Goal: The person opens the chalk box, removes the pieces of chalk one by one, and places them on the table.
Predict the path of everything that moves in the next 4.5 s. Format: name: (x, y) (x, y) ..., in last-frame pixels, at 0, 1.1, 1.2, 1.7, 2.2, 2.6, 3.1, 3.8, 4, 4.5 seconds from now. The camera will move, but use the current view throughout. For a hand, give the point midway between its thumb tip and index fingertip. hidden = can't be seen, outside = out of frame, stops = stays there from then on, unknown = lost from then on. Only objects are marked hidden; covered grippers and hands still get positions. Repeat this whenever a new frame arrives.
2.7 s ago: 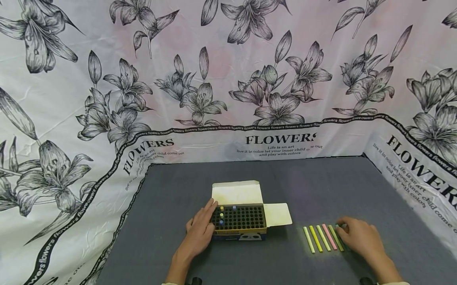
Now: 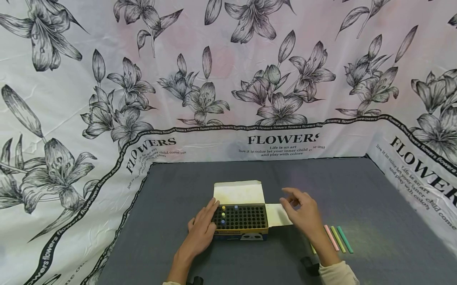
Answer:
light blue chalk stick: (236, 207) (236, 207) (236, 207) (236, 208) (236, 207) (236, 206) (235, 205) (244, 199) (252, 199) (272, 203)
right hand: (284, 195) (242, 207) (241, 207) (239, 208) (240, 207) (239, 205) (238, 204) (248, 195) (256, 193) (276, 193)

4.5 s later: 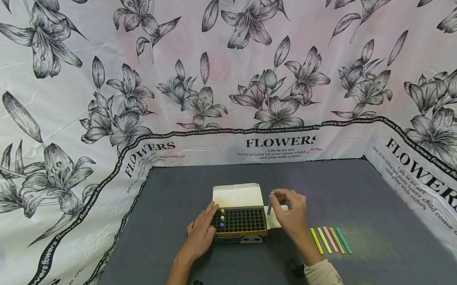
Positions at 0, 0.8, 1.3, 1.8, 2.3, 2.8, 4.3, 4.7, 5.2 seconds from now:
light blue chalk stick: (270, 204) (314, 210) (341, 222) (347, 233) (348, 238) stops
right hand: (274, 194) (316, 201) (340, 211) (344, 221) (345, 228) (344, 225) (243, 212) (230, 219) (226, 223)

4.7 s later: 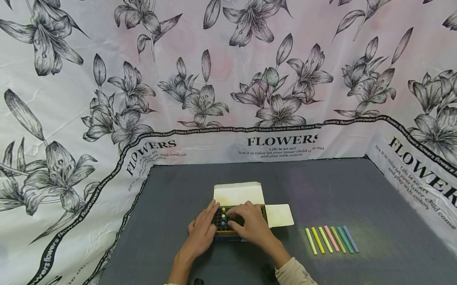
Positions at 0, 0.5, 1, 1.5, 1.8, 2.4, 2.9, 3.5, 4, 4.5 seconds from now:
dark blue chalk stick: (223, 223) (223, 223) (223, 224) (222, 222) (222, 221) (222, 220) (230, 214) (258, 207) (275, 207) (299, 208)
right hand: (231, 218) (227, 222) (227, 222) (225, 221) (225, 221) (225, 219) (233, 209) (261, 198) (278, 197) (302, 198)

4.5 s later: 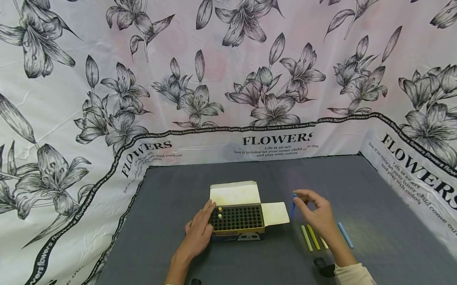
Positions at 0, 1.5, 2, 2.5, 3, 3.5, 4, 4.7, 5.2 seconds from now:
dark blue chalk stick: (293, 206) (351, 232) stops
right hand: (296, 196) (345, 217) (346, 221) (345, 215) (328, 200) (289, 195) (248, 203) (226, 215) (223, 215)

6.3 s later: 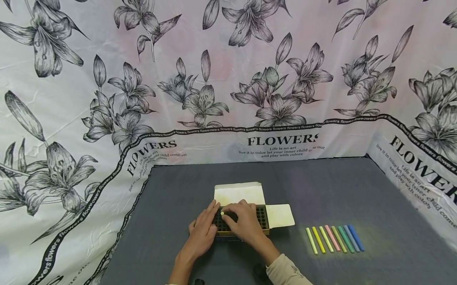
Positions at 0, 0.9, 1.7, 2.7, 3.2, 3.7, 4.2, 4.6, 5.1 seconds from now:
pale yellow chalk stick: (222, 213) (231, 208) (279, 200) (324, 208) (351, 218) (360, 229) (362, 235) stops
right hand: (225, 212) (235, 203) (283, 193) (328, 199) (350, 205) (357, 215) (356, 221) (356, 222) (347, 207)

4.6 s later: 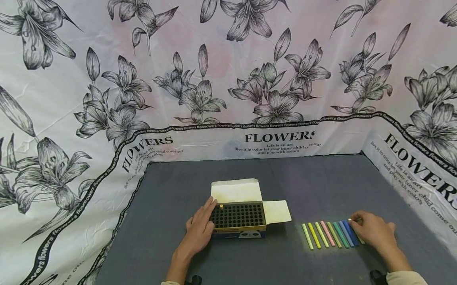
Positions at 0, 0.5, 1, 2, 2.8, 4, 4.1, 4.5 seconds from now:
right hand: (351, 218) (342, 204) (310, 192) (240, 202) (225, 207) (224, 203) stops

